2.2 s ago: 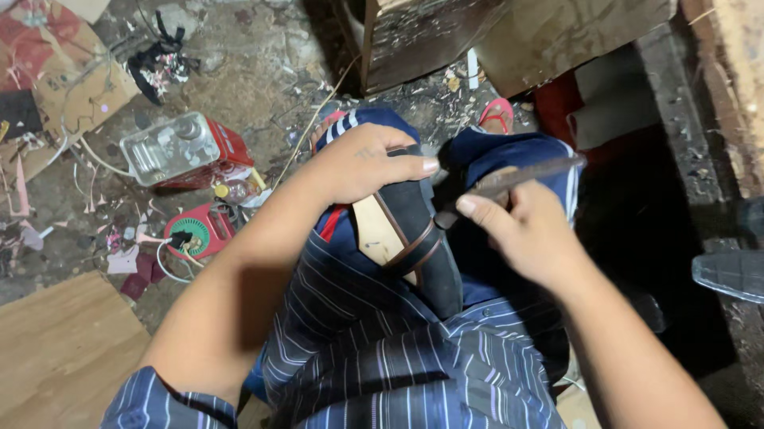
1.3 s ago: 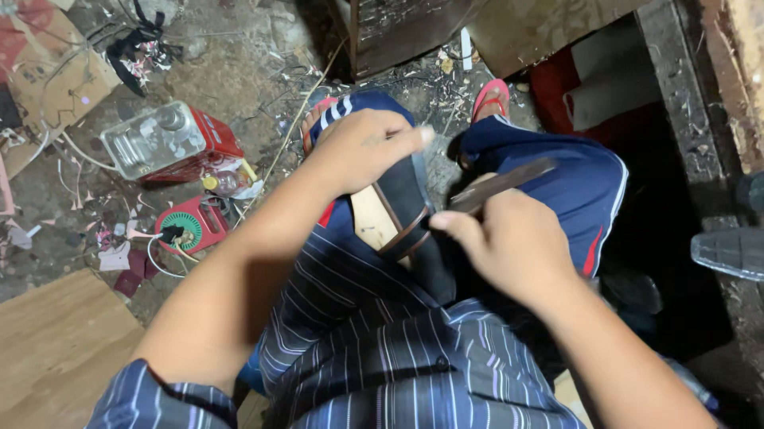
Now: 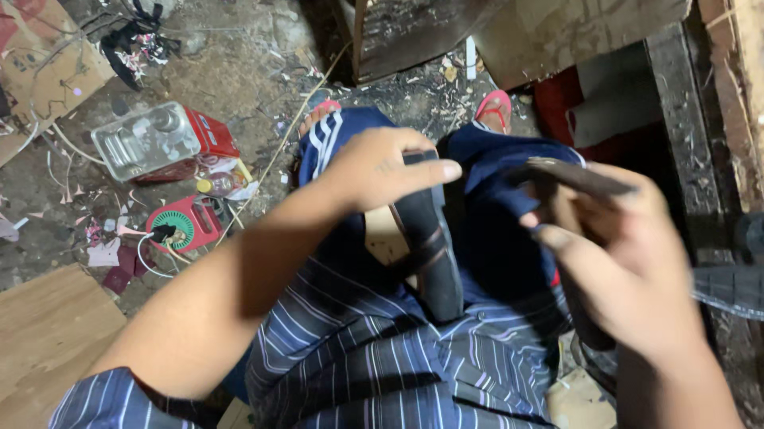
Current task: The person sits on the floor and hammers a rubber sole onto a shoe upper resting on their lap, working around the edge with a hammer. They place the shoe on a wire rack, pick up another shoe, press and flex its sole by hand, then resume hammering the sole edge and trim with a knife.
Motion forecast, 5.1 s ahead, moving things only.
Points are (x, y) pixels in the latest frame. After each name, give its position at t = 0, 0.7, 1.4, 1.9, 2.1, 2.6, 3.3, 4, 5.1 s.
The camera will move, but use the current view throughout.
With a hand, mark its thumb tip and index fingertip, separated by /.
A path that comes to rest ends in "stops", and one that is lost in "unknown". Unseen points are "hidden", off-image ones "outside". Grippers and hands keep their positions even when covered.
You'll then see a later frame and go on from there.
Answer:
black shoe with brown-trimmed strap on a wooden last: (418, 235) (393, 266) (394, 264) (394, 266) (394, 260) (427, 251) (423, 250) (411, 242) (437, 212)
cobbler's hammer with wooden handle: (571, 197) (516, 366) (503, 384) (502, 389) (485, 372) (564, 382) (522, 305) (473, 244) (552, 295)
left hand: (449, 172)/(431, 166) (399, 193)/(387, 197) (399, 194)/(390, 197) (401, 195)/(395, 200) (399, 188)/(394, 198) (398, 168)/(401, 182) (402, 174)/(402, 193) (394, 176)/(397, 177) (413, 132)/(410, 154)
right hand: (541, 236)/(542, 177) (476, 351)/(491, 313) (458, 358)/(466, 327) (464, 360)/(471, 328) (457, 348)/(463, 318) (523, 358)/(538, 359) (483, 289)/(499, 290) (443, 243)/(475, 242) (512, 276)/(538, 284)

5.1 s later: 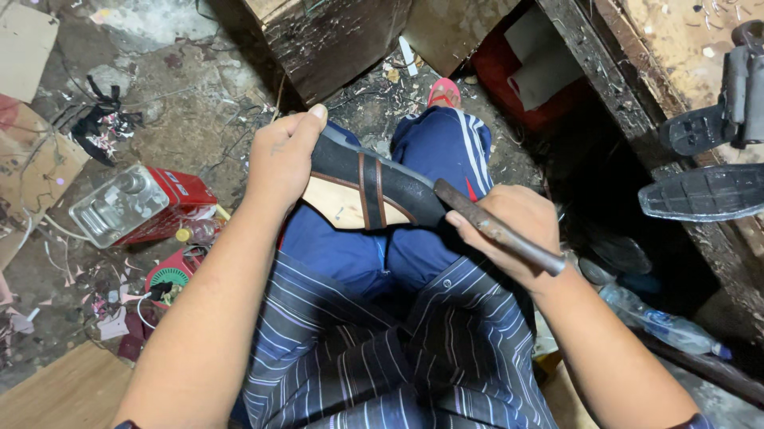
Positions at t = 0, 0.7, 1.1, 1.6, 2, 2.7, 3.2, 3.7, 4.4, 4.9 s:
black shoe with brown-trimmed strap on a wooden last: (370, 185) (367, 190) (346, 189) (346, 208) (330, 236) (327, 235) (330, 239) (329, 243) (322, 235) (320, 232)
cobbler's hammer with wooden handle: (493, 230) (488, 214) (402, 167) (413, 174) (441, 258) (412, 248) (436, 302) (406, 238) (398, 252) (389, 249)
left hand: (319, 112)/(328, 136) (311, 121)/(321, 129) (308, 124)/(316, 129) (303, 141)/(314, 144) (314, 165)/(319, 168) (316, 166)/(321, 165) (313, 168)/(319, 177) (319, 178)/(322, 179) (317, 174)/(320, 173) (308, 164)/(323, 167)
right hand: (451, 223)/(478, 223) (453, 214)/(463, 211) (374, 172)/(400, 173) (381, 188)/(401, 186) (401, 258)/(421, 245) (365, 246)/(394, 249) (400, 309)/(433, 314) (379, 254)/(396, 240) (366, 253)/(380, 246) (348, 241)/(369, 240)

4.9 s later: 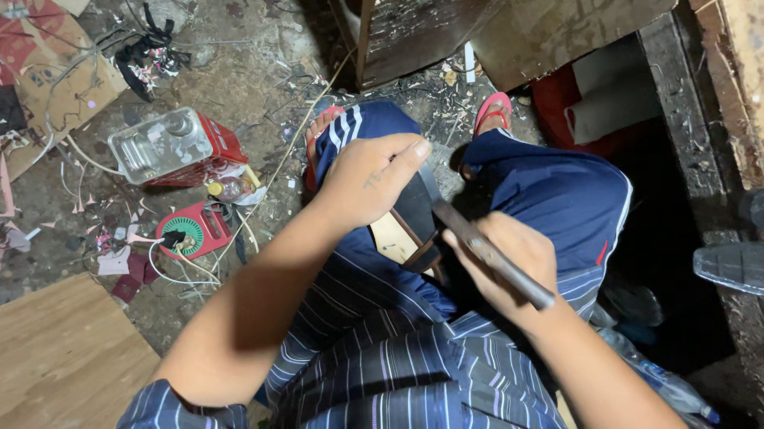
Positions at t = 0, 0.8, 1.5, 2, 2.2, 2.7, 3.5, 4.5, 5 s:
black shoe with brown-trimmed strap on a wooden last: (409, 220) (418, 223) (429, 233) (427, 220) (419, 219) (416, 225) (471, 262) (432, 291) (386, 280)
cobbler's hammer with wooden handle: (487, 253) (508, 257) (520, 202) (508, 246) (497, 248) (461, 208) (619, 357) (618, 333) (522, 402)
left hand: (422, 151)/(424, 156) (419, 145)/(422, 147) (428, 153)/(428, 146) (432, 150)/(436, 147) (418, 144)/(419, 157) (421, 139)/(412, 162) (481, 299)/(505, 215) (458, 338)/(475, 282) (359, 272)/(388, 267)
right hand: (444, 236)/(468, 239) (467, 250)/(488, 250) (477, 220)/(495, 227) (463, 240)/(491, 249) (458, 235)/(485, 245) (430, 192)/(452, 193) (530, 313)/(577, 319) (509, 337)/(562, 342) (446, 395)/(487, 376)

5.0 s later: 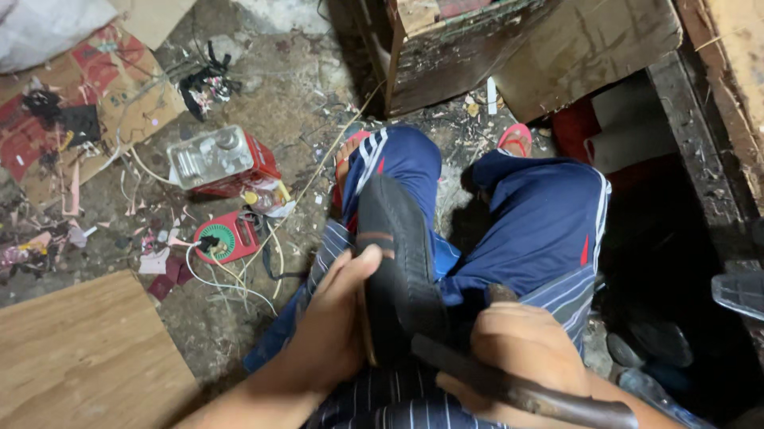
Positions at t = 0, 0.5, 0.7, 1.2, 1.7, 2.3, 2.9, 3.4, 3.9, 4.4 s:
black shoe with brown-trimmed strap on a wooden last: (394, 268) (385, 146) (384, 140) (399, 129) (399, 128) (396, 129) stops
cobbler's hammer with wooden handle: (516, 387) (496, 273) (491, 261) (479, 253) (465, 263) (468, 264) (471, 262) (491, 228) (469, 266) (457, 258)
left hand: (370, 258)/(396, 257) (400, 172)/(354, 126) (403, 161)/(363, 107) (415, 162)/(368, 100) (413, 158)/(367, 101) (410, 151)/(362, 97) (412, 155)/(359, 101) (413, 159)/(364, 111) (412, 158)/(361, 109) (412, 158)/(359, 107)
right hand: (443, 378)/(483, 359) (448, 260)/(479, 269) (444, 250)/(478, 257) (440, 236)/(471, 241) (444, 255)/(451, 249) (448, 257)/(455, 254) (445, 254)/(458, 251) (451, 220)/(475, 232) (437, 247)/(464, 253) (430, 237)/(447, 241)

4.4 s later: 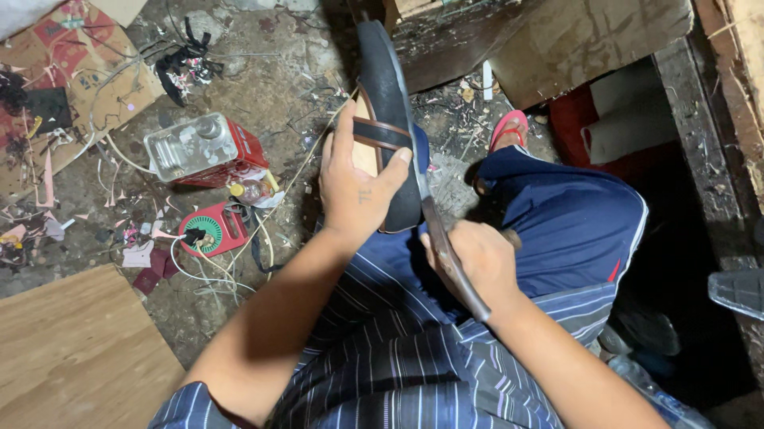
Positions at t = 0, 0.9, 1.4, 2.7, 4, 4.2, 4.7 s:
black shoe with brown-trimmed strap on a wooden last: (387, 129) (375, 123) (382, 167) (390, 174) (387, 156) (394, 172) (392, 171)
cobbler's hammer with wooden handle: (452, 261) (447, 270) (480, 241) (453, 195) (452, 254) (469, 254) (468, 257)
left hand: (406, 156)/(349, 100) (388, 145)/(335, 99) (385, 175)/(341, 151) (413, 103)/(364, 66) (431, 77)/(385, 27) (443, 101)/(399, 43) (427, 96)/(380, 41)
right hand: (425, 239)/(443, 243) (420, 259)/(445, 263) (440, 243)/(447, 218) (422, 197)/(444, 200) (418, 253)/(443, 241) (439, 266)/(467, 251) (426, 253)/(466, 258)

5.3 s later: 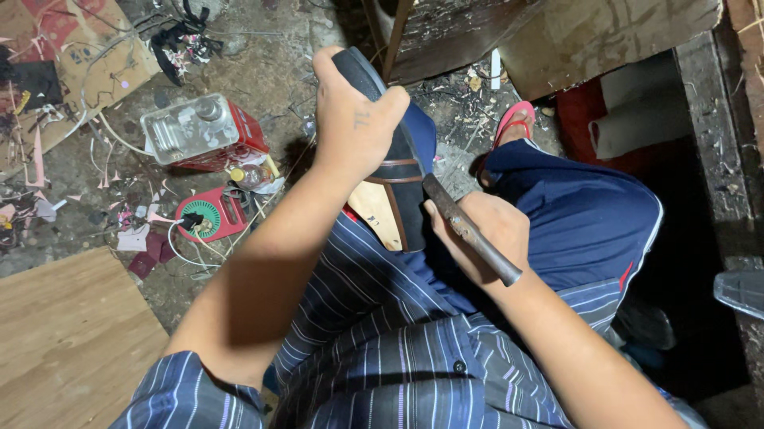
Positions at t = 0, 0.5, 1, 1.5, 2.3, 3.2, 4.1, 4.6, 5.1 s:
black shoe with brown-trimmed strap on a wooden last: (388, 164) (388, 164) (402, 159) (403, 153) (411, 144) (393, 173) (383, 184) (398, 210) (393, 199)
cobbler's hammer with wooden handle: (468, 230) (502, 280) (498, 241) (492, 218) (486, 209) (501, 225) (507, 264) (499, 264) (483, 270)
left hand: (400, 86)/(347, 47) (391, 82)/(345, 45) (422, 93)/(374, 46) (433, 89)/(390, 40) (449, 80)/(406, 29) (389, 103)/(332, 65) (383, 113)/(348, 79) (408, 147)/(376, 111) (402, 135)/(366, 92)
right hand: (429, 213)/(460, 225) (458, 267)/(494, 279) (456, 235)/(495, 236) (446, 223)/(478, 220) (454, 218)/(483, 204) (464, 226)/(477, 211) (467, 260)/(479, 258) (453, 265)/(470, 274) (430, 253)/(461, 267)

